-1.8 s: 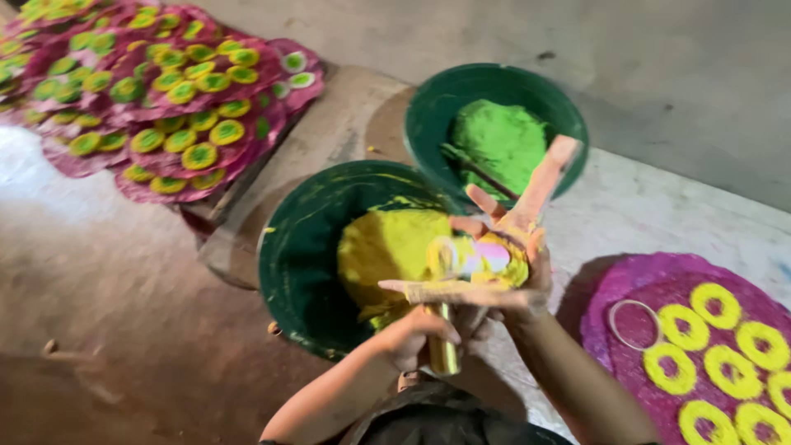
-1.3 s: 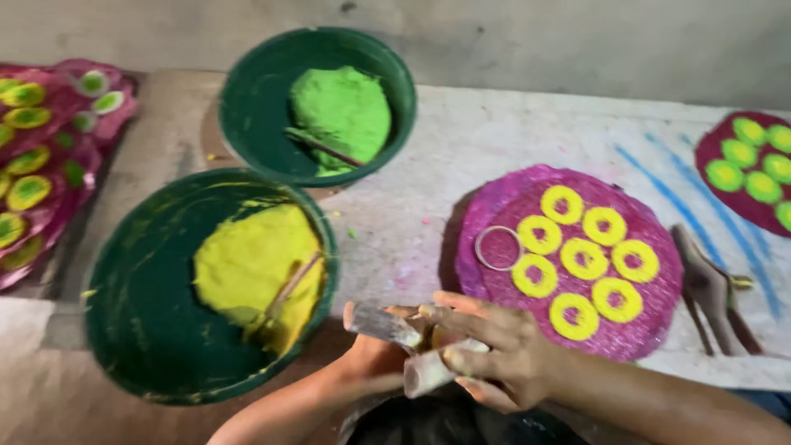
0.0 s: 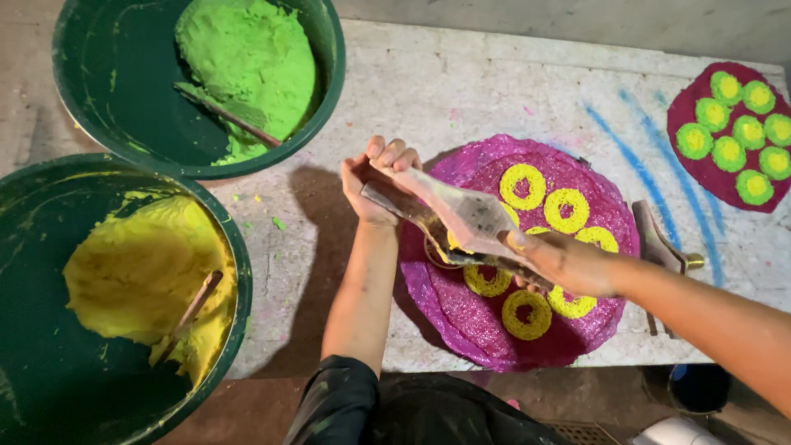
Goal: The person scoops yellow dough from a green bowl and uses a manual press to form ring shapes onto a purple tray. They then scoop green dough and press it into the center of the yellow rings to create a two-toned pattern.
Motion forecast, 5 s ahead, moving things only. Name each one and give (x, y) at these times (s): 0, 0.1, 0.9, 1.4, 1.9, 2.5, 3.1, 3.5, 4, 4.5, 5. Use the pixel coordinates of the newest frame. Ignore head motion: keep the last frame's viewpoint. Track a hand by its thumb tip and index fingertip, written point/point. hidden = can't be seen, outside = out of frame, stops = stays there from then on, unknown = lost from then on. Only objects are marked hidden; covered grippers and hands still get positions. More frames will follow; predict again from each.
grey-brown wooden dough press with brass barrel (yellow dough): (460, 225) (462, 226) (461, 227) (607, 253) (661, 329) (591, 269) (329, 292) (323, 290) stops
reddish wooden dough press with dark spot (green dough): (662, 255) (662, 255) (662, 255) (662, 255) (662, 255) (662, 255) (662, 255) (651, 256) (624, 192) (473, 212) (457, 206)
thin metal ring mould: (445, 250) (445, 250) (445, 250) (444, 242) (440, 248) (392, 254) (311, 324) (332, 328) (321, 332) (309, 336) (309, 336)
left hand: (351, 160)/(370, 159) (358, 165)/(375, 165) (370, 151)/(383, 157) (430, 258)/(448, 234) (428, 274)/(443, 259) (402, 293)/(374, 230) (328, 343)/(291, 291) (333, 318)/(321, 292) (480, 247)/(483, 199) (406, 158)/(416, 178) (396, 152)/(401, 171)
right hand: (514, 233)/(513, 277) (511, 238)/(520, 282) (502, 244)/(516, 281) (666, 308)/(596, 273) (696, 406)/(626, 331) (587, 340)/(545, 296) (356, 348)/(381, 311) (637, 271)/(678, 255) (667, 266)/(649, 274) (513, 241)/(521, 263) (489, 238)/(490, 246)

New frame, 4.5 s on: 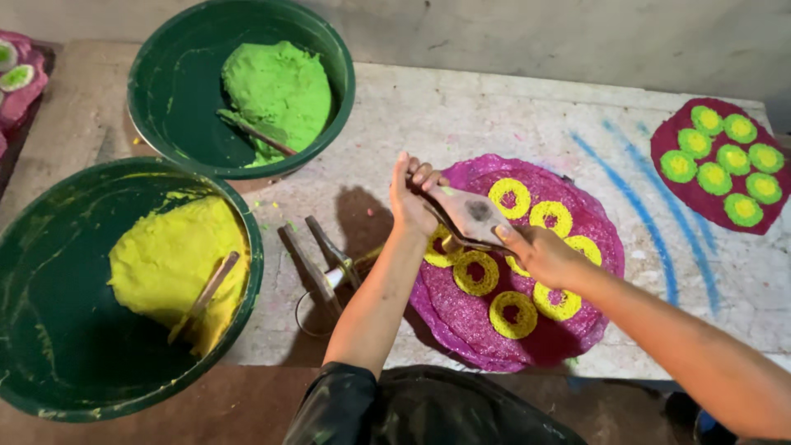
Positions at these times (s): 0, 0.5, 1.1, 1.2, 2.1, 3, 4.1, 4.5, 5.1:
reddish wooden dough press with dark spot (green dough): (470, 216) (454, 210) (497, 205) (492, 206) (539, 181) (294, 383) (174, 112) (176, 114) (134, 81)
pinkish wooden spatula with green dough: (257, 133) (257, 133) (257, 133) (257, 133) (257, 133) (257, 133) (227, 134) (265, 147) (246, 134)
left hand: (402, 155)/(411, 173) (394, 151)/(399, 168) (444, 138)/(448, 158) (443, 140)/(446, 158) (478, 230)/(470, 192) (214, 403)/(247, 382) (166, 105)/(147, 90) (165, 105)/(147, 89) (129, 81)/(111, 67)
right hand: (499, 229)/(510, 254) (478, 226)/(482, 239) (526, 221)/(528, 225) (521, 220)/(521, 227) (567, 214)/(557, 211) (277, 422)/(321, 379) (265, 138)/(264, 132) (290, 157)/(287, 154) (280, 140)/(279, 141)

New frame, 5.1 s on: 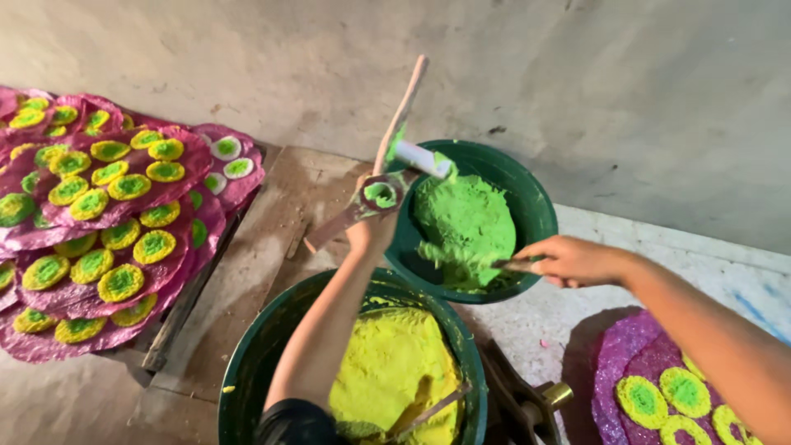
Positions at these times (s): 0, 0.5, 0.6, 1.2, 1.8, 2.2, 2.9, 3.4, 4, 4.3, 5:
reddish wooden dough press with dark spot (green dough): (383, 188) (437, 245) (430, 251) (402, 205) (428, 217) (428, 227) (447, 261) (423, 226) (428, 224) (442, 253) (554, 328)
pinkish wooden spatula with green dough: (509, 265) (530, 242) (531, 260) (461, 251) (496, 261) (503, 268) (553, 274) (481, 266) (496, 275) (526, 266) (508, 207)
left hand: (401, 195)/(386, 182) (454, 272)/(445, 241) (446, 280)/(437, 250) (417, 226)/(396, 200) (438, 234)/(421, 197) (435, 249)/(434, 218) (460, 281)/(452, 255) (429, 239)/(417, 208) (431, 244)/(421, 206) (447, 264)/(438, 229) (505, 372)/(525, 341)
right hand: (529, 271)/(512, 265) (516, 260)/(503, 253) (500, 277)/(485, 266) (494, 307)/(491, 273) (508, 296)/(501, 268) (533, 295)/(519, 275) (511, 282)/(502, 273) (494, 277)/(486, 250) (515, 298)/(505, 286) (496, 277)/(485, 269) (606, 274)/(584, 204)

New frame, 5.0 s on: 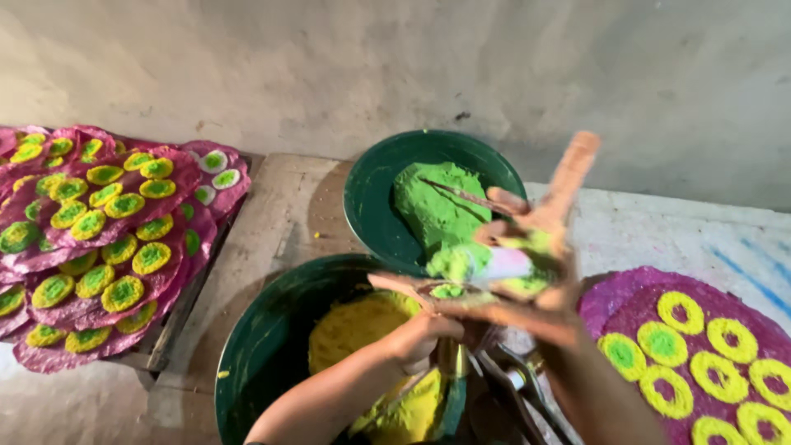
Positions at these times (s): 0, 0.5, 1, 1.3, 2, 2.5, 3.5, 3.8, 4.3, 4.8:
reddish wooden dough press with dark spot (green dough): (494, 282) outside outside outside (712, 358) (751, 368) outside outside outside (770, 330)
left hand: (462, 332)/(480, 302) outside/(568, 436) outside/(755, 433) (722, 357)/(766, 325) (625, 284)/(644, 287) (674, 300)/(696, 295) (761, 316)/(782, 317) (749, 300)/(773, 306) (746, 278)/(772, 289) (689, 253)/(707, 262)
right hand: (519, 221)/(503, 164) outside outside outside (769, 393)/(753, 422) outside/(754, 413) outside outside outside outside

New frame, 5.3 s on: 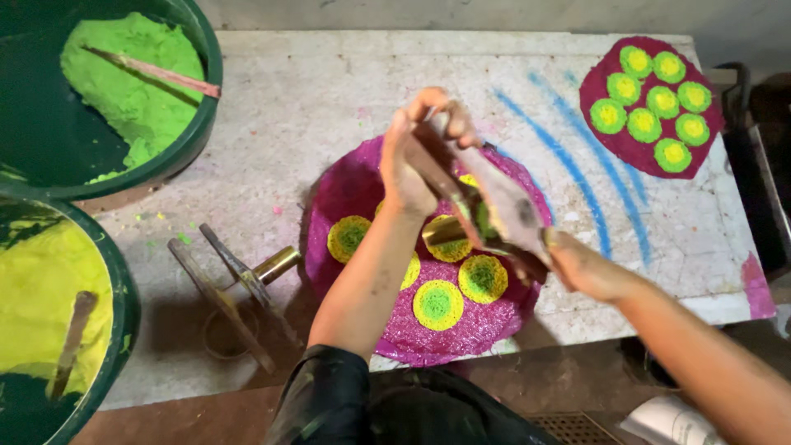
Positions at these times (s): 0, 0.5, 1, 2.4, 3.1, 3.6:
reddish wooden dough press with dark spot (green dough): (494, 213) (538, 214) (542, 193) (451, 164) (302, 107) (269, 136)
left hand: (396, 118)/(440, 123) (463, 135)/(484, 150) (471, 96)/(491, 115) (372, 88)/(386, 102) (218, 240)/(220, 212) (335, 312)/(331, 292)
right hand: (545, 228)/(522, 263) (577, 238)/(575, 268) (578, 215)/(564, 249) (480, 181)/(482, 181) (309, 145)/(333, 137) (284, 168)/(285, 133)

